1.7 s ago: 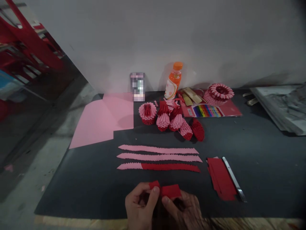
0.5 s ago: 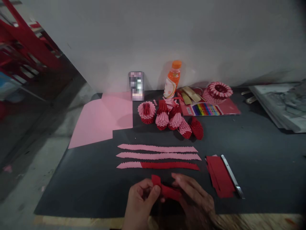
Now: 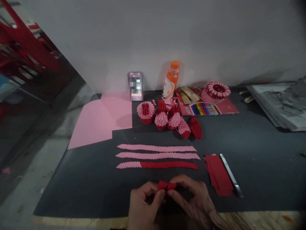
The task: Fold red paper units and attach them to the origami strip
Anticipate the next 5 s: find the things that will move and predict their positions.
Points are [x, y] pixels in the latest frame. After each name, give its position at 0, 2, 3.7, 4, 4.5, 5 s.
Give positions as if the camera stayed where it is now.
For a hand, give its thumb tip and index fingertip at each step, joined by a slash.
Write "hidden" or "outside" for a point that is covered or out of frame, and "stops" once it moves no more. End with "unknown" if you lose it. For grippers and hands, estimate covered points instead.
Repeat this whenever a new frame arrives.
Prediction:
red paper piece: [166, 187] hidden [159, 187] [159, 185] [163, 191] [162, 184]

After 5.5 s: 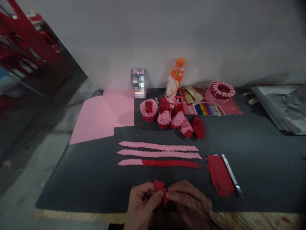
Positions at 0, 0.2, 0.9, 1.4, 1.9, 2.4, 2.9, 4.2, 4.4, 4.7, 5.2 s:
red paper piece: [161, 189] [161, 192] [165, 193] [157, 189] [162, 192] [162, 193] [159, 191] [161, 195] [162, 194] [164, 198] [161, 188]
left hand: [163, 188]/[164, 198] [162, 196]/[165, 201] [165, 195]/[165, 195] [155, 184]/[159, 190] [160, 191]/[166, 193] [157, 190]/[163, 195] [155, 189]/[160, 193] [160, 195]/[163, 194] [164, 197]/[164, 194] [164, 196]/[161, 197] [157, 181]/[158, 189]
right hand: [172, 199]/[165, 199] [176, 206]/[165, 201] [168, 192]/[165, 193] [163, 196]/[163, 189] [174, 202]/[164, 200] [170, 201]/[165, 190] [163, 192]/[161, 191] unknown

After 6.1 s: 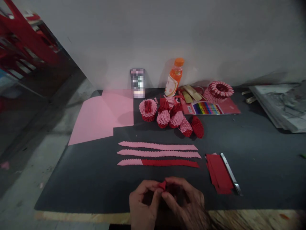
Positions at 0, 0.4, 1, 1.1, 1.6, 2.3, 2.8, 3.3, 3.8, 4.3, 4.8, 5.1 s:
red paper piece: [163, 186] [164, 186] [162, 188] [162, 188] [163, 184] [162, 186] [163, 194] [168, 193] [169, 191] [174, 196] [198, 185] [194, 184]
pink and red origami strip: [159, 163] [159, 163] [159, 163] [159, 163] [159, 163] [159, 163] [159, 163] [159, 163] [159, 163] [159, 163] [159, 163] [151, 170]
left hand: [162, 185]/[162, 189] [161, 185]/[163, 189] [160, 184]/[163, 191] [160, 186]/[164, 192] [162, 184]/[165, 187] [160, 184]/[163, 189] [160, 194]/[165, 194] [165, 186]/[164, 184] [168, 192]/[170, 193] [160, 193]/[169, 193] [183, 186]/[190, 174] [179, 183]/[184, 172]
right hand: [162, 191]/[164, 182] [163, 188]/[163, 187] [162, 189]/[162, 189] [162, 190]/[161, 190] [168, 186]/[166, 187] [170, 187]/[165, 189] [175, 215]/[161, 198] [181, 198]/[169, 196] [172, 188]/[166, 186] [177, 190]/[172, 200] [203, 185]/[200, 188] [213, 182]/[210, 181]

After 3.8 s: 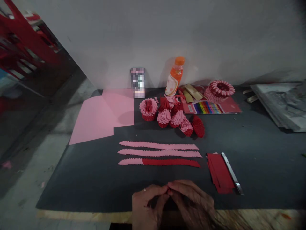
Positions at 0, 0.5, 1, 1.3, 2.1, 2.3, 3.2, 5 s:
red paper piece: [169, 190] [174, 195] [198, 184] [195, 184] [186, 183] [185, 182] [180, 182] [186, 186]
pink and red origami strip: [159, 162] [159, 162] [159, 162] [151, 169] [137, 181] [137, 180] [138, 180] [140, 181]
left hand: [169, 192]/[170, 193] [160, 193]/[169, 193] [183, 185]/[191, 173] [179, 182]/[184, 171] [168, 179]/[178, 179] [169, 178]/[178, 178] [173, 180]/[180, 179] [173, 188]/[184, 183]
right hand: [173, 187]/[166, 186] [177, 190]/[173, 199] [204, 184]/[200, 187] [214, 181]/[211, 180] [190, 183]/[185, 184] [190, 181]/[183, 182] [190, 185]/[179, 181] [186, 188]/[182, 186]

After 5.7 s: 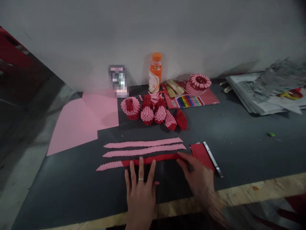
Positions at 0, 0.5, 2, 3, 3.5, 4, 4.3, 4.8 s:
red paper piece: [203, 155] [201, 157] [155, 191] [157, 182] [158, 182] [156, 183] [155, 183] [151, 183]
left hand: [152, 178]/[154, 162] [152, 178]/[156, 162] [158, 194]/[160, 192] [155, 178]/[153, 175] [155, 181]/[157, 183] [152, 182]/[153, 191] [152, 183]/[152, 192] [147, 179]/[149, 185]
right hand: [182, 159]/[178, 155] [205, 165]/[204, 159] unknown

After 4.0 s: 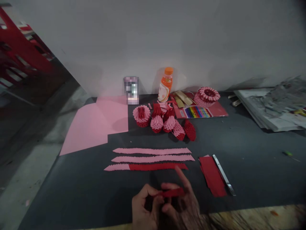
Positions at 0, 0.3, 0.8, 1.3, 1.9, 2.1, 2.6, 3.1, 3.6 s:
red paper piece: [168, 194] [167, 193] [164, 192] [164, 201] [160, 193] [160, 191] [162, 191] [163, 196] [161, 198]
left hand: [162, 193]/[161, 203] [161, 193]/[159, 204] [156, 188]/[157, 195] [154, 201]/[156, 192] [156, 192]/[158, 194] [156, 189]/[157, 193] [158, 192]/[153, 186] [157, 192]/[158, 202] [162, 196]/[157, 211]
right hand: [161, 205]/[176, 171] [162, 195]/[174, 170] [166, 195]/[169, 194] [163, 195]/[163, 199] [159, 196]/[158, 197] [160, 195]/[159, 197] [159, 196]/[160, 187] [157, 204]/[166, 188] [170, 202]/[168, 208]

